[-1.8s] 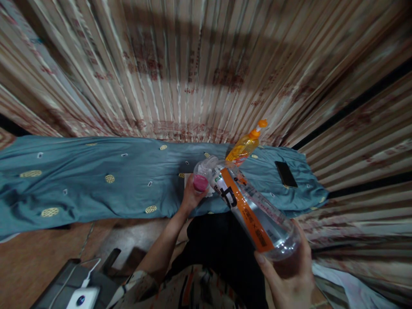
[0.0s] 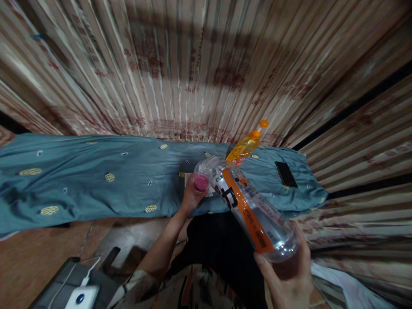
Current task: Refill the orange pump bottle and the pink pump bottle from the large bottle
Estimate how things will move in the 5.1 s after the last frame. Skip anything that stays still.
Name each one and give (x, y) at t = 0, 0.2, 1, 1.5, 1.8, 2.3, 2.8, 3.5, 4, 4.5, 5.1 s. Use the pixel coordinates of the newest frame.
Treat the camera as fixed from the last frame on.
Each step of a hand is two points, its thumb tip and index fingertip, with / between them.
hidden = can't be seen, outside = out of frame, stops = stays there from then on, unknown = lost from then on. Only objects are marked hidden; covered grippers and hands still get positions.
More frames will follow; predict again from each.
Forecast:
right hand: (255, 243)/(293, 224) (254, 244)/(293, 224) (254, 244)/(293, 224) (254, 244)/(293, 224) (253, 245)/(293, 225) (253, 244)/(291, 226) (254, 242)/(291, 224) (255, 239)/(287, 219) (254, 242)/(283, 217) stops

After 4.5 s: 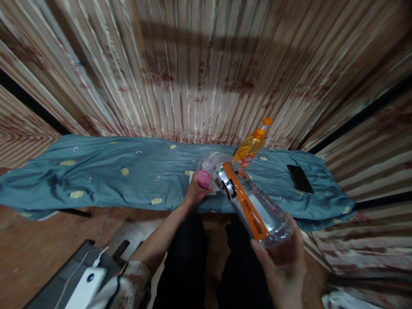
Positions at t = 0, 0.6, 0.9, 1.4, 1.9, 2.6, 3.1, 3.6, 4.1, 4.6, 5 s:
large clear bottle with orange label: (252, 203) (252, 203) (254, 204) (255, 204) (260, 207) stops
right hand: (251, 235)/(284, 215) (252, 234)/(285, 214) (253, 233)/(285, 214) (254, 230)/(289, 213) (257, 237)/(294, 217) (258, 242)/(297, 218) (257, 243)/(297, 220) (257, 244)/(299, 220) (258, 244)/(302, 220) (258, 243)/(305, 220) (259, 243)/(307, 219)

